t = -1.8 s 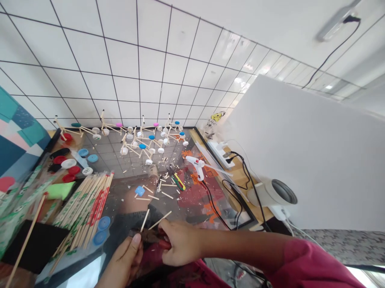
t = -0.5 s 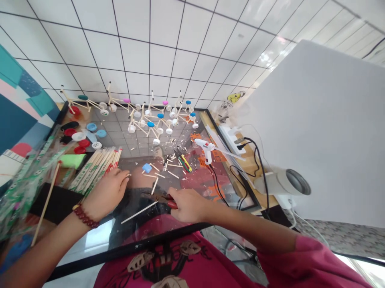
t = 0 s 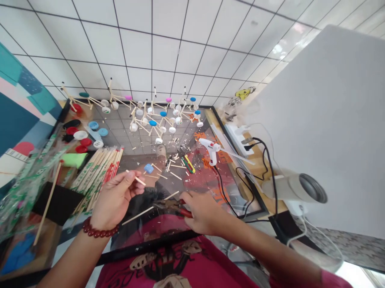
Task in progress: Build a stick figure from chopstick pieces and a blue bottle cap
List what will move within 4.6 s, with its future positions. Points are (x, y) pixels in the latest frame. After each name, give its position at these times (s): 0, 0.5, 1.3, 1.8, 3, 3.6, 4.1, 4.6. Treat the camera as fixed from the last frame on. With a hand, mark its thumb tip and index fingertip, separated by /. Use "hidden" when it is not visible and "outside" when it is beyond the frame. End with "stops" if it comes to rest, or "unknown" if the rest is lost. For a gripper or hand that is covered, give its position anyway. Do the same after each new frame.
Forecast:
red-handled pliers: (173, 207) (195, 183) (200, 179) (199, 180) (183, 192) (181, 197) (179, 201) (188, 196)
short chopstick piece: (137, 178) (176, 184) (176, 190) (176, 193) (170, 191) (169, 194) (168, 196) (168, 198)
left hand: (141, 171)/(139, 177) (173, 185)/(167, 183) (170, 192)/(166, 197) (170, 194)/(168, 196) (168, 196)/(172, 197) (167, 198)/(169, 204) (166, 199)/(168, 207) (165, 200)/(167, 211)
right hand: (186, 216)/(181, 204) (182, 200)/(185, 195) (182, 188)/(186, 187) (177, 192)/(183, 191) (177, 216)/(180, 209) (186, 226)/(184, 217) (186, 228)/(185, 221) unknown

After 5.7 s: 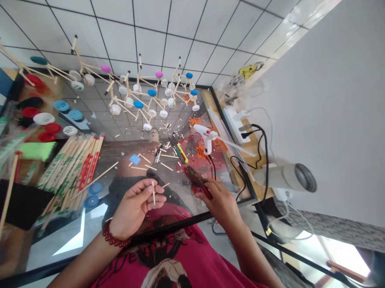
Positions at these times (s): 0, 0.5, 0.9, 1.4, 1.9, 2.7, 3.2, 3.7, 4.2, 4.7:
red-handled pliers: (198, 181) (199, 184) (206, 181) stops
short chopstick piece: (154, 194) (157, 199) (160, 195) (151, 197) (139, 200) (140, 192) (141, 187) hidden hidden hidden
long bare chopstick piece: (143, 198) (143, 198) (143, 198) (143, 198) (143, 198) (143, 198) (142, 198) (155, 192) (141, 182) (141, 183)
left hand: (158, 187)/(154, 185) (155, 187)/(149, 189) (155, 192)/(149, 193) (143, 196)/(148, 198) (136, 187)/(128, 198) (147, 181)/(146, 179) (140, 179)/(144, 183) (149, 190)/(154, 192) (146, 194)/(150, 195) (158, 190)/(161, 182)
right hand: (199, 190)/(201, 188) (197, 192)/(200, 190) (177, 199)/(175, 190) (155, 194)/(153, 204) (170, 149)/(165, 152) (160, 174)/(155, 169) (156, 191)/(155, 194) (166, 192)/(164, 188) (204, 174)/(205, 169) (197, 139)/(200, 140)

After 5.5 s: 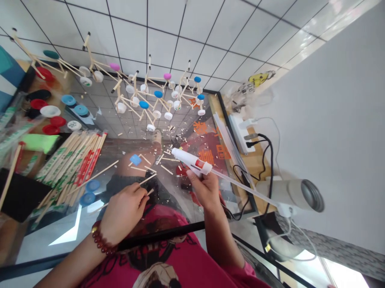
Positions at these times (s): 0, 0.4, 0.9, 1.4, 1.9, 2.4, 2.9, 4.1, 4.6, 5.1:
white hot glue gun: (192, 162) (197, 169) (179, 183) (178, 184) (179, 185) stops
short chopstick piece: hidden (132, 176) (146, 182) (145, 184) (146, 186) (149, 183) (148, 183) (147, 185) stops
left hand: (144, 194)/(145, 202) (137, 179)/(131, 174) (154, 184)/(149, 179) (154, 183)/(147, 181) (156, 188)/(146, 182) (157, 190)/(146, 183) (156, 191)/(145, 183) (155, 187)/(146, 183) (156, 187)/(148, 184) (155, 186)/(149, 183)
right hand: (185, 170)/(184, 164) (190, 177)/(185, 170) (182, 191)/(177, 184) (182, 192)/(177, 188) (183, 194)/(178, 189) stops

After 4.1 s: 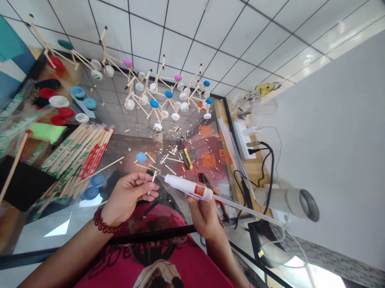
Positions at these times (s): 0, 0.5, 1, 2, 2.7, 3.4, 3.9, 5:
white hot glue gun: (189, 187) (187, 186) (186, 187) (186, 184) (187, 186) (219, 156) (214, 152) (216, 153)
short chopstick piece: (152, 182) (152, 184) (151, 185) (151, 182) (151, 183) (148, 181) (149, 181) (176, 184)
left hand: (160, 186)/(151, 181) (161, 185)/(153, 182) (159, 185)/(154, 181) (158, 184)/(155, 181) (160, 184)/(155, 183) (156, 185)/(149, 185) (155, 183)/(149, 185) (152, 204)/(155, 210)
right hand: (190, 196)/(184, 191) (188, 195)/(183, 190) (187, 196)/(183, 190) (186, 194)/(181, 189) (187, 195)/(182, 189) (210, 160)/(210, 156) (207, 165)/(213, 160) (176, 187)/(174, 187)

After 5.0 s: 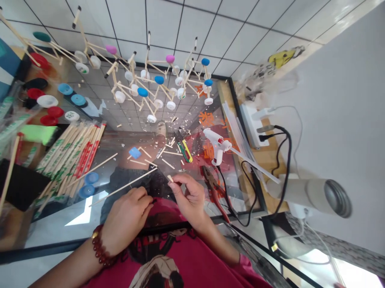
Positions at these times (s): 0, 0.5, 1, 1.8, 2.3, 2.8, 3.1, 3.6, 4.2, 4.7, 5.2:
short chopstick piece: (171, 180) (169, 179) (170, 178) (159, 179) stops
left hand: (149, 201)/(153, 206) (144, 204)/(150, 212) (158, 183)/(154, 184) (157, 179)/(153, 176) (158, 178)/(154, 176) (161, 180)/(153, 174) (159, 180)/(152, 175) (142, 169)/(144, 173) (155, 180)/(153, 174) (152, 178)/(154, 174) (160, 185)/(154, 179)
right hand: (172, 183)/(168, 184) (170, 182)/(167, 183) (171, 180)/(167, 180) (166, 184)/(160, 180) (168, 182)/(162, 181) (168, 181)/(163, 182) (168, 181)/(163, 182) (169, 183)/(164, 183) (170, 182)/(165, 181) (169, 184)/(163, 184) (168, 183)/(162, 182)

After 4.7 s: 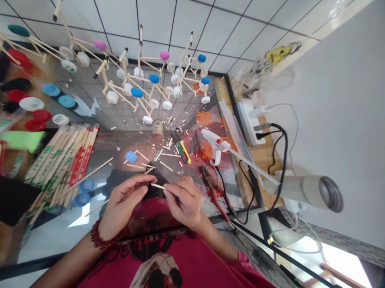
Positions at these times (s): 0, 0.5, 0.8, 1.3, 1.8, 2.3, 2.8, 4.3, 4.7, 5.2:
left hand: (150, 183)/(152, 178) (159, 190)/(153, 183) (158, 190)/(152, 184) (157, 190)/(153, 172) (150, 178)/(153, 182) (151, 189)/(151, 180) (155, 188)/(153, 185) (154, 187)/(152, 183) (154, 185)/(151, 185) (156, 187)/(151, 187)

